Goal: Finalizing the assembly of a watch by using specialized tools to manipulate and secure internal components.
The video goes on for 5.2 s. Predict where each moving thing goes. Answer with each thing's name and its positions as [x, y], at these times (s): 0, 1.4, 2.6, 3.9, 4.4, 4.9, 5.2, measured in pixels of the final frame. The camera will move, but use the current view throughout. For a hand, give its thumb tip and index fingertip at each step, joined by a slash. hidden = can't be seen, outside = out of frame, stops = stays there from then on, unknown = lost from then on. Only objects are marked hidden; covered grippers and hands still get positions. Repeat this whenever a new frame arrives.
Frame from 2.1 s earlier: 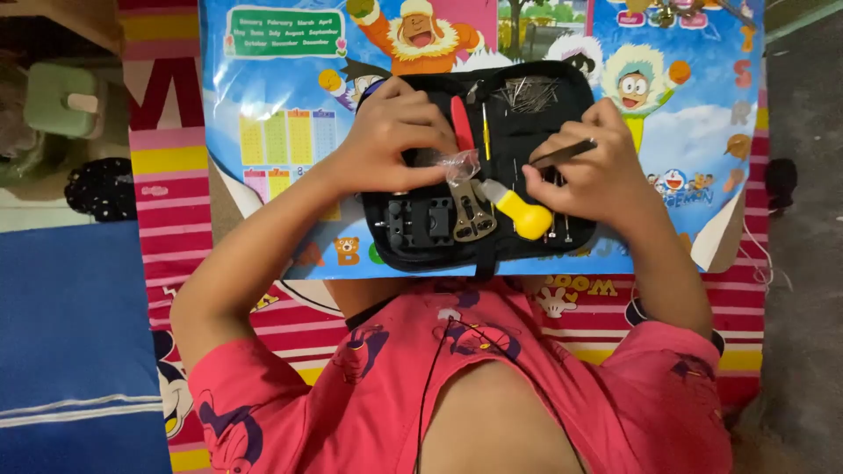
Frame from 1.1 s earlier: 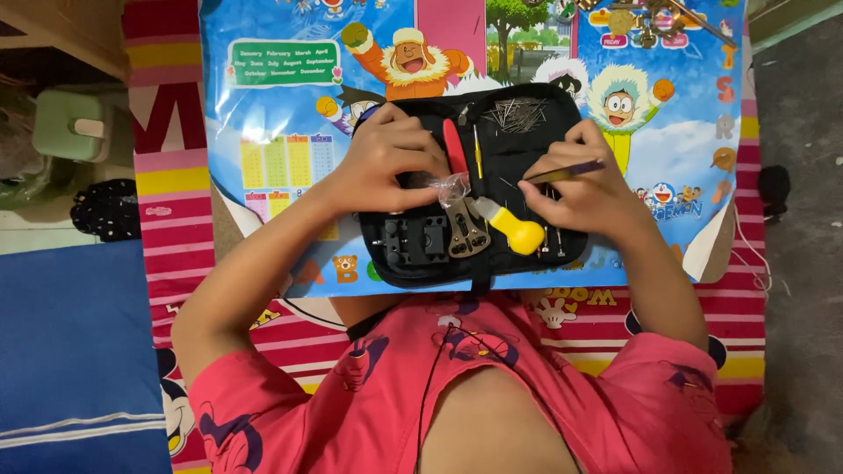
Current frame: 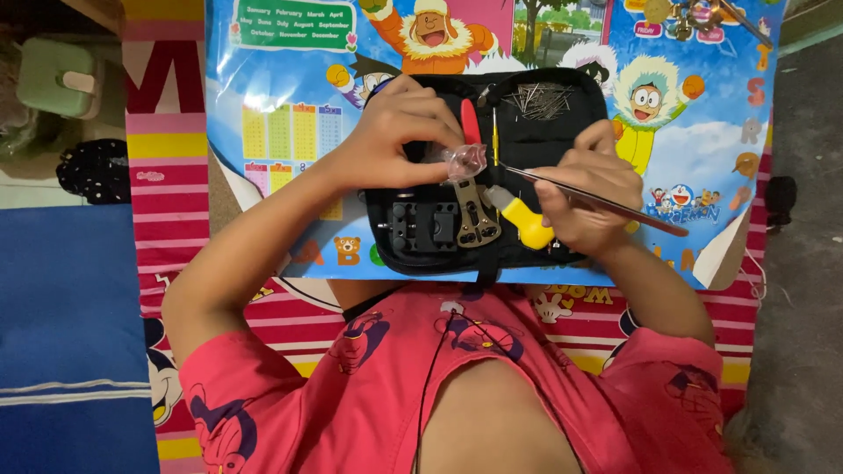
metal tweezers: [595, 200] [588, 148] [570, 122] [645, 130] [605, 113] stops
right hand: [536, 183]/[530, 181] [553, 141]/[554, 142] [532, 112]/[538, 123] [579, 114]/[578, 115] [561, 108]/[563, 96] [556, 108]/[560, 105] [556, 109]/[559, 105]

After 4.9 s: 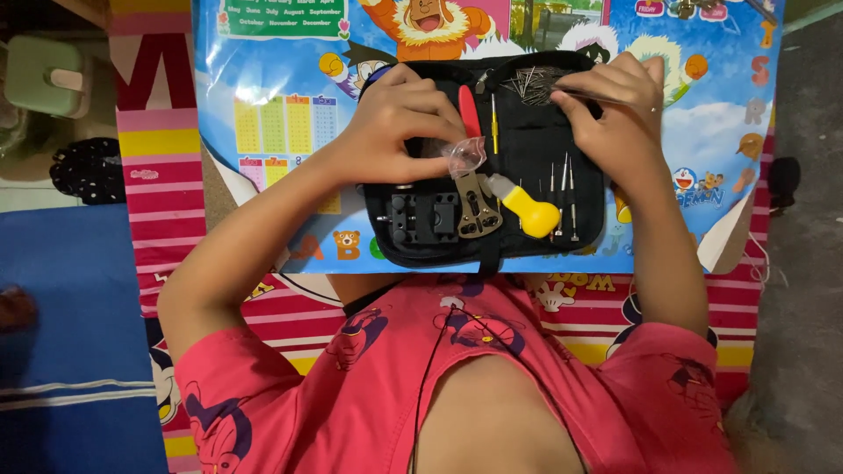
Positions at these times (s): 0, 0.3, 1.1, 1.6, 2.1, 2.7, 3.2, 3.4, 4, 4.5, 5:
metal tweezers: [603, 97] [604, 98] [616, 121] [572, 153] [624, 98] [619, 101] [620, 126] [580, 154] [582, 159] [614, 117] [620, 87]
small clear plastic bag: [461, 157] [461, 157] [460, 157] [461, 157] [464, 158] [463, 155] [462, 154] [463, 152] [460, 146] [445, 144] [451, 149]
left hand: [463, 163]/[459, 153] [464, 162]/[457, 153] [464, 164]/[458, 154] [462, 163]/[456, 155] [462, 163]/[460, 153] [460, 160]/[461, 150] [473, 160]/[462, 149] [473, 158]/[460, 147] [453, 160]/[457, 148] [443, 161]/[452, 139] [451, 157]/[456, 146]
right hand: [554, 95]/[559, 92] [555, 96]/[558, 92] [554, 114]/[546, 112] [512, 155]/[507, 151] [572, 103]/[574, 105] [562, 105]/[563, 103] [566, 121]/[545, 126] [518, 159]/[507, 157] [519, 153]/[517, 144] [563, 97]/[568, 93] [566, 93]/[567, 94]

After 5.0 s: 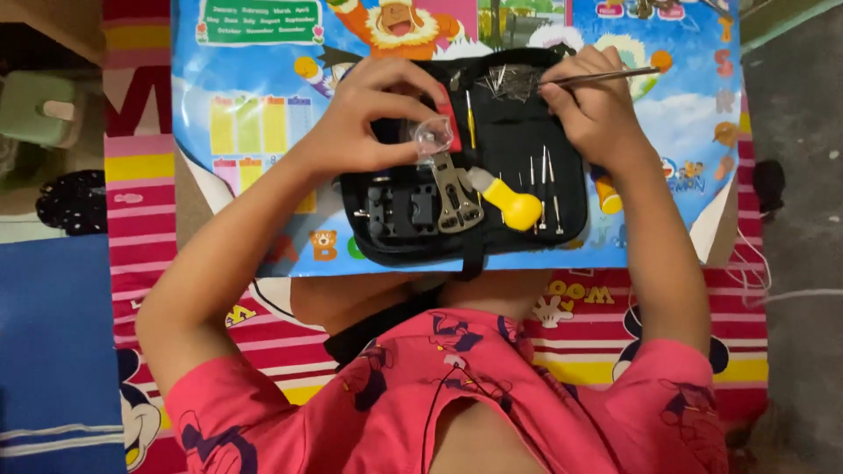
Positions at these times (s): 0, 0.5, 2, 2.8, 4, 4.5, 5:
metal tweezers: [597, 78] [582, 69] [544, 80] [605, 79] [603, 67] [597, 82] [554, 105]
small clear plastic bag: [432, 138] [421, 114] [435, 129] [436, 124] [435, 135] stops
left hand: [433, 148]/[437, 135] [424, 126]/[429, 110] [433, 141]/[435, 127] [437, 139]/[442, 123] [437, 147]/[441, 128] stops
right hand: [544, 88]/[546, 90] [538, 84]/[534, 89] [469, 106]/[477, 137] [544, 98]/[548, 103] [555, 81]/[546, 96] [545, 84]/[528, 101] [506, 113]/[488, 122]

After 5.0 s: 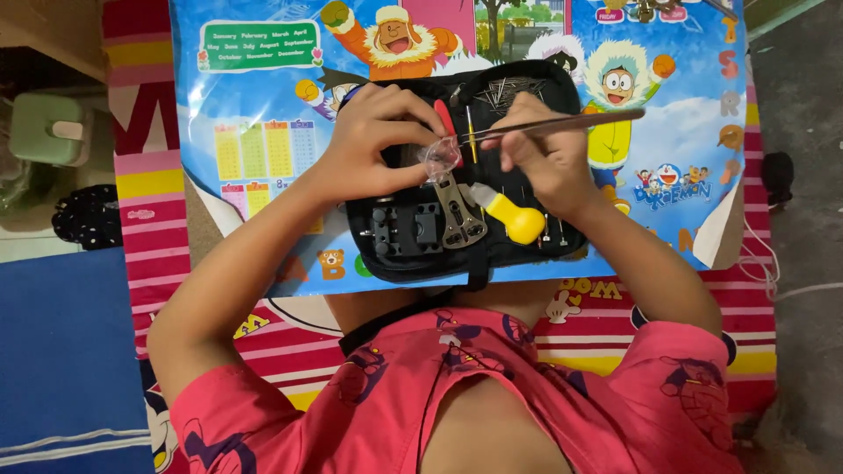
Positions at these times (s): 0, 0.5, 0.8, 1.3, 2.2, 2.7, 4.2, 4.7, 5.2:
metal tweezers: [553, 126] [603, 109] [595, 81] [589, 93] [584, 91] [594, 86] [517, 147] [636, 95] [593, 102]
right hand: [505, 136]/[488, 143] [537, 119]/[540, 124] [537, 99]/[548, 102] [537, 100]/[542, 94] [538, 90]/[536, 97] [543, 87]/[540, 103] [467, 163]/[459, 170] [624, 84]/[654, 79] [597, 112]/[617, 104]

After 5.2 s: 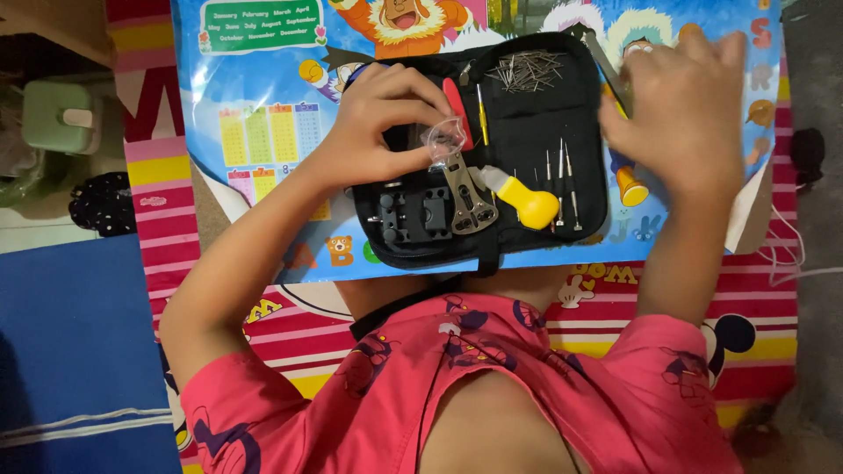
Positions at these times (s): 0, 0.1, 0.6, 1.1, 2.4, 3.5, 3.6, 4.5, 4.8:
left hand: [447, 155]/[450, 135] [445, 153]/[448, 135] [440, 151]/[446, 129] [443, 149]/[450, 132] [442, 151]/[445, 133] [454, 144]/[449, 133] [456, 144]/[451, 131] [454, 138]/[446, 130] [443, 138]/[447, 119]
right hand: [614, 88]/[635, 79] [555, 97]/[563, 100] [483, 127]/[490, 129] [490, 118]/[493, 125] [547, 76]/[538, 61] [524, 60]/[523, 55] [524, 61]/[524, 54] [537, 46]/[532, 44] [545, 46]/[531, 36]

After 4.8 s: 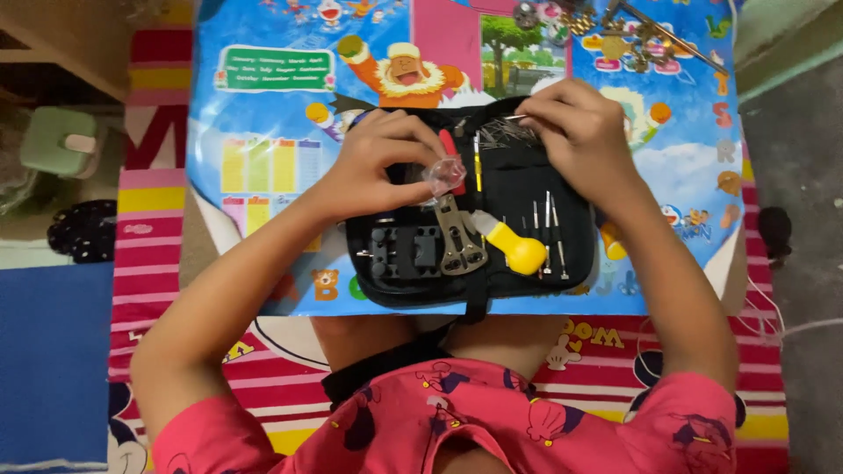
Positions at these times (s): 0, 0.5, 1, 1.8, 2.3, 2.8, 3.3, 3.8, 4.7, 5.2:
yellow-handled pry knife: [514, 246] [514, 246] [514, 246] [514, 246] [514, 246] [514, 246] [514, 246] [514, 246] [519, 273] [521, 262]
left hand: [439, 188]/[443, 172] [442, 188]/[442, 172] [436, 189]/[439, 171] [446, 194]/[441, 174] [445, 195]/[436, 178] [444, 198]/[447, 177] [441, 190]/[444, 169] [441, 198]/[444, 178] [444, 205]/[445, 185] [443, 205]/[440, 189]
right hand: [530, 119]/[518, 110] [481, 158]/[461, 154] [469, 172]/[443, 163] [473, 176]/[450, 169] [480, 179]/[439, 180] [459, 175]/[443, 170] [501, 210]/[491, 204] [512, 219]/[480, 213] [501, 246]/[489, 243] [516, 257]/[517, 252]

